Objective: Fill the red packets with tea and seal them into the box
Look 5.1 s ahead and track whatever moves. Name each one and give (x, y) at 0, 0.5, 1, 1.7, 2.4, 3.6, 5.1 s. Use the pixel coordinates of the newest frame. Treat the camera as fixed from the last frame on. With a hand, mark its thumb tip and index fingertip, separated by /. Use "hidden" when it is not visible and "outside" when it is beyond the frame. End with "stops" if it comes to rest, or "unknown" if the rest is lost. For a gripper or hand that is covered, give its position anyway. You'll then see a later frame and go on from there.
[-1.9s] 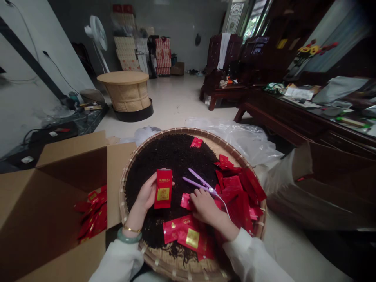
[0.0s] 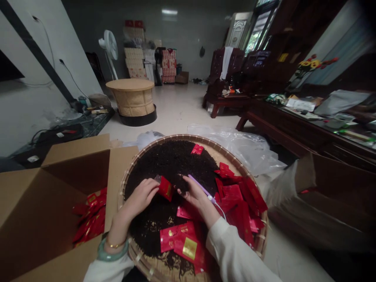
red tea packet with gold label: (165, 188) (172, 186) (170, 190) (176, 190) (181, 186) (176, 195) (173, 186)
handful of dark tea leaves: (183, 188) (187, 180) (178, 180) hidden hidden hidden hidden
left hand: (157, 188)/(161, 190) (167, 191)/(174, 191) (172, 190)/(177, 190) (172, 190)/(176, 190) (175, 192)/(174, 185) (173, 195)/(173, 182) (166, 185)/(170, 185)
right hand: (182, 178)/(178, 177) (191, 170)/(186, 171) (185, 166)/(176, 168) (181, 176)/(173, 176) (186, 179)/(190, 182) (182, 193)/(181, 196) (182, 182)/(181, 178)

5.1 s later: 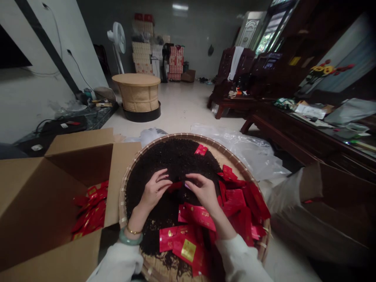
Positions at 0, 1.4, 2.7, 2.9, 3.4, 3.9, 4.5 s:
red tea packet with gold label: (176, 186) (177, 189) (173, 194) (170, 194) (173, 205) (169, 196) (167, 191)
purple heat sealer: (188, 185) (188, 185) (188, 185) (188, 185) (188, 185) (188, 185) (197, 185)
left hand: (169, 185)/(172, 184) (169, 185)/(172, 186) (170, 186)/(170, 188) (168, 183)/(167, 184) (173, 189)/(169, 191) (177, 196)/(179, 189) (177, 194)/(175, 184)
right hand: (185, 182)/(184, 178) (177, 187)/(176, 178) (188, 178)/(184, 178) (185, 181)/(182, 178) (176, 185)/(176, 186) (183, 178)/(181, 177) (196, 191)/(198, 182)

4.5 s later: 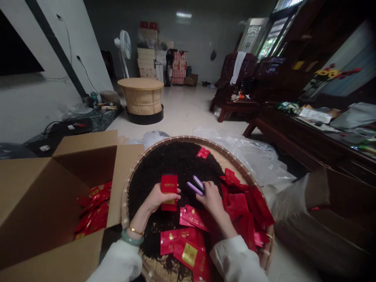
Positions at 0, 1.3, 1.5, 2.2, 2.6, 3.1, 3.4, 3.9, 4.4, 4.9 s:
red tea packet with gold label: (169, 193) (173, 205) (173, 204) (172, 203) (172, 207) (172, 213) (172, 213) (172, 213) (172, 213) (173, 204)
purple heat sealer: (199, 187) (184, 185) (185, 185) (185, 184) (182, 189) (179, 191) (180, 192) (180, 192) (180, 191) (189, 185)
left hand: (179, 196)/(177, 186) (182, 204)/(182, 200) (174, 185)/(184, 199) (174, 184)/(183, 199) (176, 186)/(178, 188) (178, 191)/(176, 194) (178, 191)/(176, 194) (177, 191)/(177, 194) (178, 190)/(177, 194) (178, 189)/(174, 191)
right hand: (198, 193)/(200, 184) (180, 186)/(180, 187) (181, 185)/(181, 189) (182, 186)/(181, 186) (179, 191)/(178, 191) (177, 195)/(177, 195) (177, 195)/(177, 196) (177, 195)/(177, 195) (178, 194)/(177, 195) (186, 186)/(185, 186)

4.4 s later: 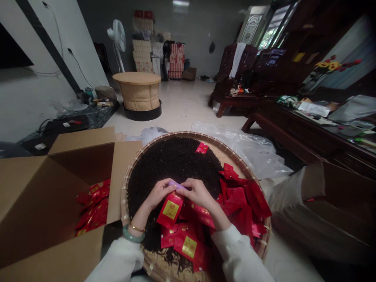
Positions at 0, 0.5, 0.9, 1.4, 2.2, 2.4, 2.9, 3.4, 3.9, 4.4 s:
red tea packet with gold label: (171, 208) (172, 200) (171, 201) (174, 205) (176, 197) (157, 177) hidden hidden hidden hidden
purple heat sealer: (179, 187) (188, 181) (196, 188) (205, 191) stops
red tea packet with gold label: (200, 214) (200, 214) (200, 214) (200, 214) (200, 214) (200, 214) (195, 209) (183, 186) (184, 192) (183, 200)
left hand: (177, 186)/(176, 190) (177, 185)/(173, 187) (176, 184)/(172, 184) (177, 185)/(173, 188) (181, 193)/(181, 191) (153, 177)/(155, 174) (162, 182)/(162, 169) (178, 186)/(179, 189) (181, 189)/(183, 191) (175, 182)/(176, 189)
right hand: (177, 190)/(176, 191) (185, 182)/(184, 182) (191, 182)/(192, 180) (181, 186)/(179, 190) (186, 181)/(184, 182) (190, 187)/(186, 187) (194, 211)/(190, 211) (195, 185)/(195, 173) (193, 187)/(191, 193) (178, 204)/(175, 206)

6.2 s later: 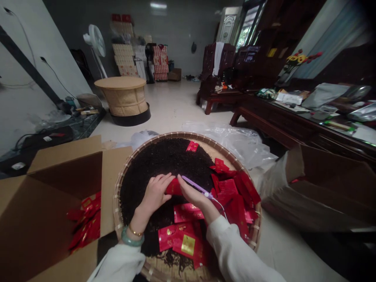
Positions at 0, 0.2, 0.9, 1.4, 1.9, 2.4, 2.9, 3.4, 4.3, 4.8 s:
red tea packet with gold label: (174, 186) (169, 184) (161, 178) (156, 176) (155, 175) (160, 178) (163, 180) (159, 178) stops
handful of dark tea leaves: hidden hidden hidden hidden (168, 188) (182, 174) (168, 171) hidden hidden hidden
left hand: (168, 192)/(175, 177) (165, 190)/(170, 175) (162, 184)/(161, 171) (158, 180)/(155, 168) (158, 180)/(154, 168) (161, 184)/(160, 171) (165, 186)/(163, 172) (163, 182)/(157, 170) stops

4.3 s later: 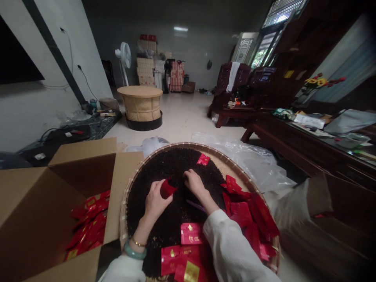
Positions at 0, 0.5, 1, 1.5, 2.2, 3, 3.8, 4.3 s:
red tea packet with gold label: (168, 189) (168, 189) (168, 189) (174, 201) (173, 205) (175, 204) (175, 204) (181, 208)
left hand: (169, 193)/(166, 180) (170, 194)/(168, 181) (171, 192)/(165, 178) (180, 203)/(179, 191) (164, 181)/(171, 183) (182, 206)/(181, 198) (180, 210)/(182, 203) (183, 215)/(185, 206)
right hand: (188, 181)/(182, 179) (176, 185)/(171, 177) (177, 189)/(175, 183) (182, 187)/(182, 188) (177, 193)/(179, 198) (177, 191)/(184, 196) (180, 217)/(178, 216) (191, 214)/(187, 215)

